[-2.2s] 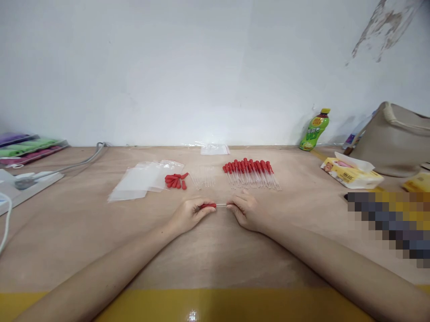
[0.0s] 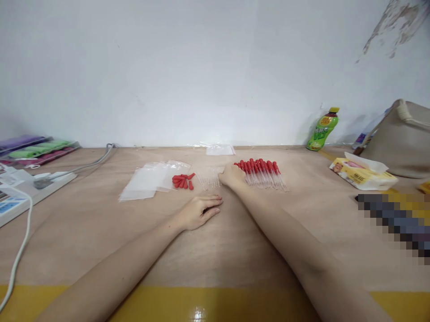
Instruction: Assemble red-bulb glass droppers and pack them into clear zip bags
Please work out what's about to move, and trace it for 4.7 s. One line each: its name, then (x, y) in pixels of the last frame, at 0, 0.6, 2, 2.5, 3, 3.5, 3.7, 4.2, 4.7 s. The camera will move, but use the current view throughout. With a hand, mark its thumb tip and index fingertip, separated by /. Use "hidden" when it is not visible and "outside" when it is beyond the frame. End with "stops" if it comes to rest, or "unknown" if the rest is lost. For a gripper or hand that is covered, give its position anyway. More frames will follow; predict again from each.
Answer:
clear glass dropper tube: hidden hidden (232, 199) (231, 201) (231, 205) (230, 207) (230, 208) (229, 205) (228, 208)
left hand: (219, 210)/(226, 202) (195, 187)/(190, 186) (220, 203)/(223, 201) (219, 202)/(222, 201) (221, 206)/(223, 209) (222, 209)/(224, 208) (223, 212)/(224, 211) (219, 209)/(220, 205) (221, 213)/(221, 210)
right hand: (222, 174)/(225, 174) (232, 177)/(233, 178) (240, 204)/(233, 200) (238, 206)/(232, 202) (238, 207)/(231, 205) (237, 208)/(231, 209) (236, 209)/(234, 214) (238, 205)/(235, 207) (235, 208)/(236, 215)

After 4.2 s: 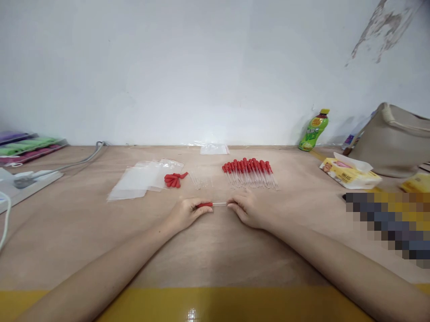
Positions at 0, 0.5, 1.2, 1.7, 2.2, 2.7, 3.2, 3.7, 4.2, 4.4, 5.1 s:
red rubber bulb: (206, 205) (205, 208) (213, 204) (238, 164) hidden hidden hidden hidden hidden hidden hidden
clear glass dropper tube: (221, 204) (220, 207) (227, 205) (241, 175) hidden hidden hidden hidden hidden hidden hidden
red rubber bulb: hidden hidden hidden hidden hidden hidden hidden (196, 181) (206, 203) (206, 200) (209, 206)
clear glass dropper tube: hidden hidden hidden hidden hidden hidden (234, 200) (228, 200) (229, 199) (224, 200) (222, 206)
left hand: (211, 208)/(212, 204) (213, 212)/(213, 209) (210, 213)/(212, 196) (209, 209)/(214, 200) (210, 208)/(215, 200) (207, 205)/(211, 199) (186, 174)/(182, 172) (196, 183)/(195, 182) (209, 204)/(212, 202) (209, 202)/(212, 201) (212, 208)/(214, 210)
right hand: (230, 204)/(227, 206) (227, 207)/(228, 215) (235, 203)/(237, 209) (243, 170)/(245, 177) (225, 174)/(229, 178) (216, 180)/(219, 183) (235, 202)/(235, 198) (235, 200)/(238, 204) (236, 199)/(236, 203) (233, 202)/(232, 205) (229, 206)/(226, 209)

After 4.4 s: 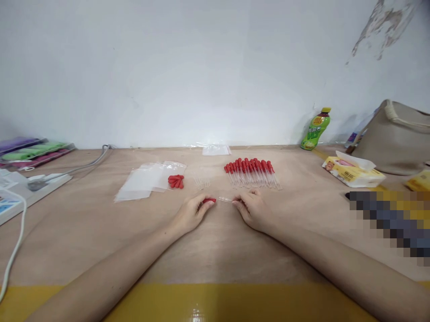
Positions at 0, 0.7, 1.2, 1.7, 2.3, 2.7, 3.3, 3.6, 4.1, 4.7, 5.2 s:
red rubber bulb: (210, 200) (212, 206) (210, 205) (211, 208) (248, 159) hidden hidden hidden hidden hidden hidden
clear glass dropper tube: (226, 199) (225, 206) (225, 204) (224, 208) (254, 169) hidden hidden hidden hidden hidden hidden
left hand: (212, 202)/(215, 201) (215, 208)/(217, 209) (215, 209)/(217, 207) (217, 213)/(218, 210) (211, 207)/(214, 200) (211, 207)/(214, 202) (211, 207)/(214, 203) (211, 208)/(214, 204) (211, 208)/(214, 205) (193, 188)/(191, 186) (184, 173)/(179, 175)
right hand: (236, 201)/(235, 204) (232, 205)/(228, 208) (233, 206)/(231, 207) (229, 209)/(227, 213) (257, 172)/(256, 177) (266, 171)/(269, 176) (255, 171)/(259, 176) (220, 179)/(221, 180) (209, 176)/(213, 177) (236, 192)/(236, 192) (242, 194)/(236, 191)

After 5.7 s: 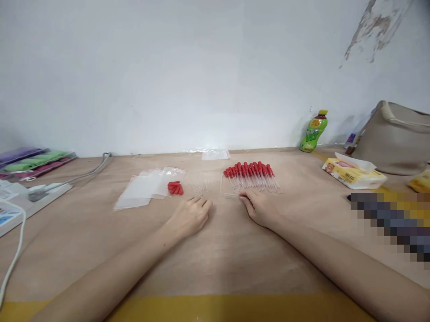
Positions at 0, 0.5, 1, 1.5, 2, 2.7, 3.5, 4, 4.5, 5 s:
red rubber bulb: (190, 193) (208, 206) (210, 205) (213, 211) (210, 214) (211, 213) (232, 168) hidden hidden hidden
clear glass dropper tube: (232, 194) (227, 202) (223, 206) (224, 211) (224, 213) (223, 213) hidden hidden hidden hidden
clear glass dropper tube: (222, 182) (222, 182) (222, 182) (222, 182) (222, 182) (222, 182) (222, 182) (222, 185) (224, 194) (231, 203)
left hand: (208, 209)/(207, 211) (213, 208)/(215, 210) (215, 210)/(215, 205) (214, 212)/(217, 212) (217, 216)/(217, 215) (216, 216)/(217, 212) (212, 212)/(213, 211) (212, 212)/(213, 211) (198, 197)/(197, 198) (171, 184)/(171, 183)
right hand: (244, 198)/(239, 199) (237, 204)/(232, 204) (232, 209)/(229, 211) (231, 212)/(227, 213) (231, 212)/(229, 215) (228, 214)/(232, 221) (235, 175)/(237, 179) (225, 178)/(230, 182) (227, 193)/(232, 197) (236, 204)/(236, 205)

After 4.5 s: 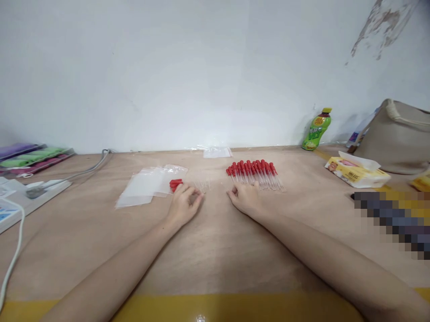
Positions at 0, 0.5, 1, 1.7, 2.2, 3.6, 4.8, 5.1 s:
red rubber bulb: hidden (176, 182) (209, 203) (214, 200) (214, 204) (216, 214) (254, 164) hidden
clear glass dropper tube: (228, 192) (236, 201) (236, 198) (229, 201) (228, 205) (228, 214) (257, 177) hidden
left hand: (201, 194)/(200, 195) (173, 182)/(173, 180) (207, 204)/(206, 201) (216, 202)/(217, 202) (218, 205)/(220, 207) (222, 217)/(225, 214) (216, 209)/(219, 208) (217, 209)/(221, 207)
right hand: (230, 191)/(235, 195) (240, 202)/(240, 203) (244, 197)/(242, 200) (237, 205)/(231, 204) (234, 208)/(229, 208) (230, 212)/(230, 220) (254, 171)/(258, 177) (235, 174)/(238, 179)

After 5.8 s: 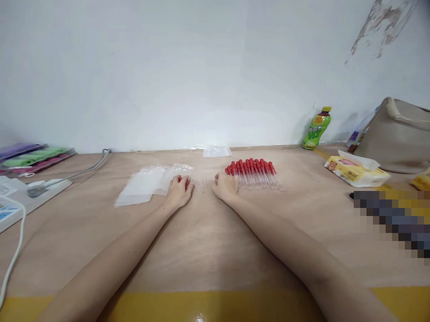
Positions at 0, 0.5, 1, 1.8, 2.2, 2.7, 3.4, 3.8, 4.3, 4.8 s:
red rubber bulb: hidden hidden (186, 181) (199, 185) (212, 198) (211, 198) (212, 207) (213, 206) (240, 160) (240, 165)
clear glass dropper tube: hidden hidden (233, 192) (233, 200) (229, 195) (224, 201) (224, 207) (224, 206) (243, 171) hidden
clear zip bag: (179, 174) (188, 175) stops
left hand: (192, 182)/(189, 178) (196, 183)/(195, 177) (190, 183)/(186, 180) (198, 185)/(199, 187) (210, 197)/(213, 197) (216, 203)/(216, 198) (219, 210)/(220, 209) (219, 209)/(221, 207) (215, 205)/(217, 199) (215, 206)/(216, 203)
right hand: (216, 182)/(216, 179) (235, 194)/(233, 192) (241, 197)/(238, 194) (241, 201)/(237, 196) (239, 200)/(232, 199) (233, 206)/(229, 206) (233, 206)/(228, 208) (230, 207)/(229, 211) (243, 169)/(246, 176) (238, 170)/(242, 175)

